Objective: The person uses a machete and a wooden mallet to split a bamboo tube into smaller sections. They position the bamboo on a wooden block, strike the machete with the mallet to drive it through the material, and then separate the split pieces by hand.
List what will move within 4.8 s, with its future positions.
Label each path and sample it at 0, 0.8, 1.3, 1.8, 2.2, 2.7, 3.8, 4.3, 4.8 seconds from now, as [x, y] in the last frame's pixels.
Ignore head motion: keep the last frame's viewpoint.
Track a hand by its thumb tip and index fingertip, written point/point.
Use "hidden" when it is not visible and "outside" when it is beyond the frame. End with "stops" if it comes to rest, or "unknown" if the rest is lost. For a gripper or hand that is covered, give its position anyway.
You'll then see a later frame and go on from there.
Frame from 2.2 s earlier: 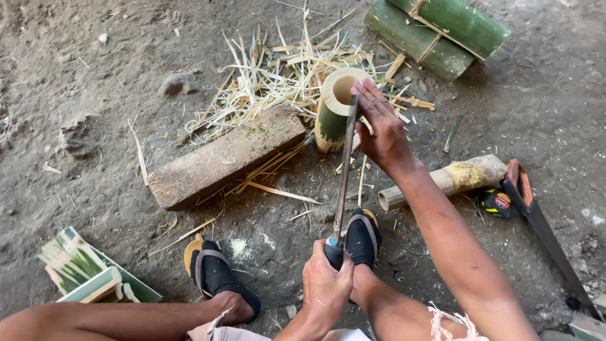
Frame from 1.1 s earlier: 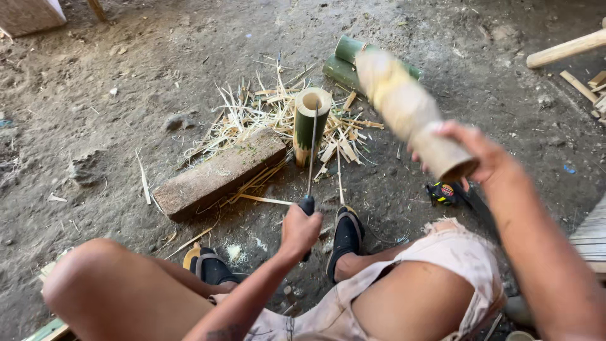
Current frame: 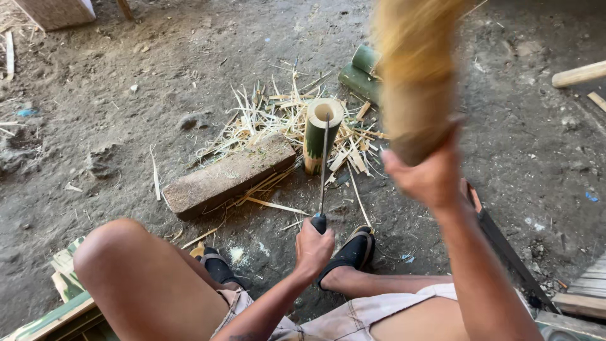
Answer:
machete with black handle: [323, 180] [293, 189] [296, 179] [299, 183] [299, 194] [303, 187] [300, 196] [310, 179] [274, 163]
wooden mallet: [419, 71] [304, 137] [365, 49] [274, 54] [294, 156] [333, 79] [316, 174] stops
green bamboo tube: [321, 134] [321, 134] [321, 134] [321, 134] [321, 134] [321, 134] [322, 133] [345, 135] [338, 158]
left hand: [328, 230]/[315, 225] [289, 216]/[286, 219] [280, 213]/[277, 212] [290, 213]/[284, 213] [290, 220]/[284, 220] [290, 223]/[287, 224] [287, 239]/[283, 240] [294, 215]/[289, 216] [273, 195]/[266, 203]
right hand: [386, 160]/[421, 117] [337, 192]/[356, 153] [345, 124]/[385, 79] [331, 135]/[356, 101] [328, 207]/[349, 175] [331, 175]/[360, 138] [336, 142]/[343, 114] [350, 143]/[364, 133] [344, 142]/[362, 142]

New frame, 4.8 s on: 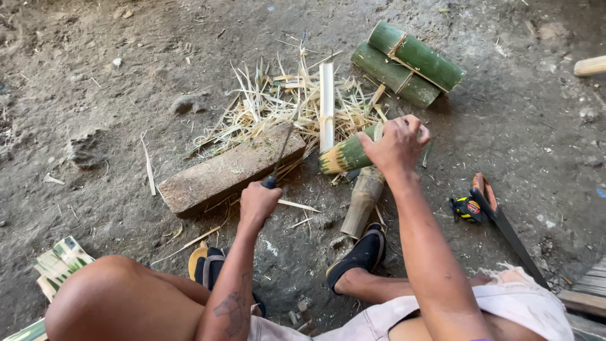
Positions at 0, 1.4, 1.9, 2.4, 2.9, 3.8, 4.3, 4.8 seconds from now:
machete with black handle: [281, 154] [277, 157] [266, 160] [278, 166] [272, 179] [327, 202] [329, 205] [330, 207]
wooden mallet: [365, 199] [365, 199] [365, 199] [365, 199] [365, 199] [365, 199] [365, 199] [376, 187]
green bamboo tube: [352, 152] [349, 163] [328, 146] [325, 150] [325, 153] [326, 162] [324, 166] [335, 175]
left hand: [281, 190]/[272, 198] [282, 192]/[276, 198] [275, 195]/[272, 204] [285, 201]/[282, 211] [286, 230]/[280, 231] [329, 268]/[321, 264] [334, 272]/[326, 267] [334, 276]/[329, 273]
right hand: [362, 135]/[382, 136] [352, 143]/[372, 145] [347, 127]/[361, 136] [334, 148]/[345, 132] [340, 145]/[343, 120] [339, 159]/[340, 131] [341, 159]/[339, 131] [346, 192]/[378, 183]

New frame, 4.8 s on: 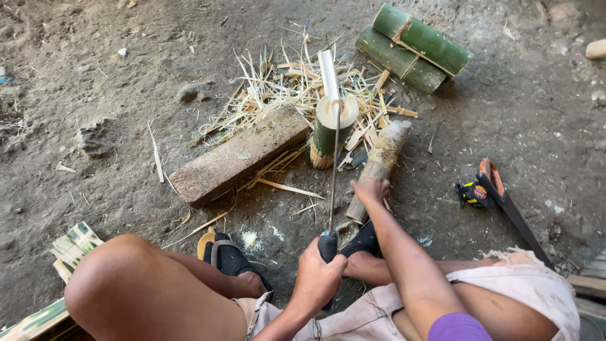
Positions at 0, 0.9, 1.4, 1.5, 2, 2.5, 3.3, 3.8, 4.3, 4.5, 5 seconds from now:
machete with black handle: [334, 189] [335, 189] [334, 189] [332, 188] [325, 172] [307, 159] [305, 156] [301, 164] [299, 178] [300, 195] [327, 153]
wooden mallet: [380, 168] [408, 124] [339, 105] [342, 105] [339, 71] outside outside [319, 119] [318, 147] [317, 145] [423, 161]
left hand: [339, 256]/[334, 254] [346, 243]/[339, 242] [345, 235]/[339, 235] [342, 232]/[336, 233] [325, 215]/[321, 220] [299, 201]/[294, 200] [292, 192]/[285, 193] [295, 191]/[285, 191] [291, 201]/[282, 202] [296, 200]/[288, 200] [324, 190]/[313, 192]
right hand: [351, 177]/[382, 168] [397, 133]/[397, 133] [387, 171]/[395, 104] [380, 174]/[393, 106] [379, 148]/[403, 83] [377, 123]/[450, 47] [361, 99]/[432, 33] [336, 182]/[363, 140] [347, 196]/[356, 149] [324, 180]/[346, 141] [386, 173]/[418, 186]

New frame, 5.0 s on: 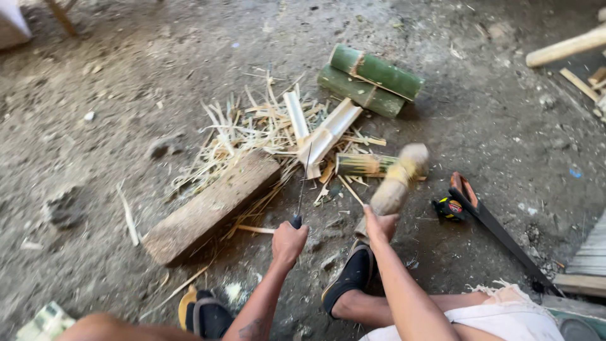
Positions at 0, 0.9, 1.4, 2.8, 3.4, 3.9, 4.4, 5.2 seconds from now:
machete with black handle: [302, 189] [363, 162] [375, 148] [285, 176] [279, 179] [281, 180] [296, 162] [281, 167]
wooden mallet: [395, 187] [402, 197] stops
green split bamboo piece: [329, 133] [348, 121] [333, 135] [287, 228] [288, 225] [291, 223] [302, 203] [271, 190]
left hand: [304, 228]/[294, 230] [322, 160]/[305, 135] [319, 183]/[290, 155] [294, 221]/[291, 207] [298, 222]/[297, 209] [300, 221]/[297, 209] [306, 211]/[303, 202] [250, 117]/[247, 114]
right hand: [363, 201]/[396, 209] [349, 181]/[351, 185] [361, 170]/[361, 174] [306, 242]/[316, 222] [301, 243]/[309, 220] [301, 242]/[309, 221] [314, 225]/[326, 211] [315, 210]/[320, 196]

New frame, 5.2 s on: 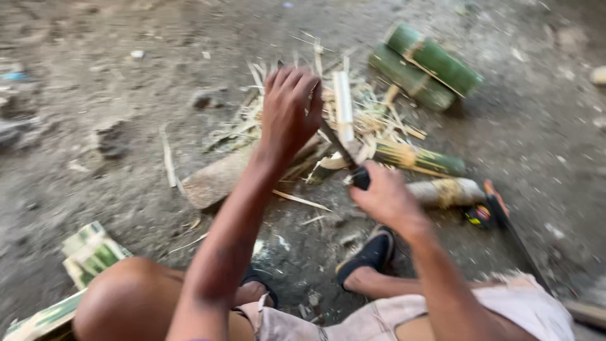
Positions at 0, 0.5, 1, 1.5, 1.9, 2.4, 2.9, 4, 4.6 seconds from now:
machete with black handle: [336, 142] [229, 90] [222, 101] [237, 153] [284, 159] [389, 139] [377, 161] [295, 151] [227, 199]
narrow bamboo strip: [343, 106] [343, 106] [343, 106] [343, 106] [343, 106] [343, 106] [343, 106] [275, 137] [163, 182]
green split bamboo piece: [336, 163] [253, 123] [242, 121] [255, 143] [250, 149] [325, 93] [338, 112] [175, 171] [118, 209]
pale bamboo slat: hidden hidden hidden [340, 130] [340, 130] [340, 130] [340, 130] [191, 165] [141, 187]
left hand: [321, 85]/[318, 82] [233, 40]/[214, 67] [232, 50]/[211, 72] [239, 118]/[219, 131] [241, 165]/[204, 137] [304, 122]/[288, 119] [330, 122]/[325, 109] [216, 191]/[194, 196] [191, 201]/[156, 201]
right hand: [357, 190]/[363, 177] [279, 136]/[286, 128] [260, 143]/[268, 134] [264, 187]/[270, 183] [282, 181]/[291, 187] [387, 160]/[393, 163] [363, 173]/[364, 176] [270, 193]/[284, 189] [223, 232]/[237, 217]

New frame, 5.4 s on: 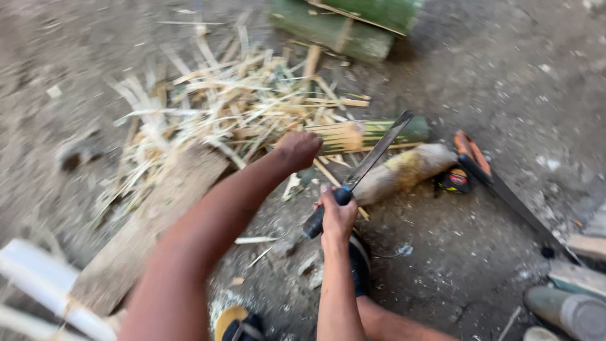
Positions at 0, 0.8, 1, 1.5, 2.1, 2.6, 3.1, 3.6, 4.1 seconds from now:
machete with black handle: [365, 169] [383, 152] [361, 142] [255, 193] [191, 207] [189, 202] [189, 188] [221, 177] [171, 191]
green bamboo tube: [360, 135] [236, 137] [206, 178] [227, 188] [249, 194] [254, 191] [271, 183] [308, 175] [247, 167]
left hand: [308, 155]/[312, 151] [258, 183]/[233, 131] [223, 215]/[218, 200] [230, 220]/[226, 207] [236, 229]/[231, 218] [240, 229]/[234, 219] [246, 225]/[237, 215] [261, 232]/[254, 216] [62, 121]/[53, 120]
right hand: [325, 186]/[331, 190] [333, 174]/[338, 176] [306, 189]/[310, 188] [253, 260]/[273, 243] [223, 284]/[232, 252] [222, 280]/[233, 246] [232, 288]/[251, 256] [265, 298]/[286, 265] [249, 227]/[263, 204]

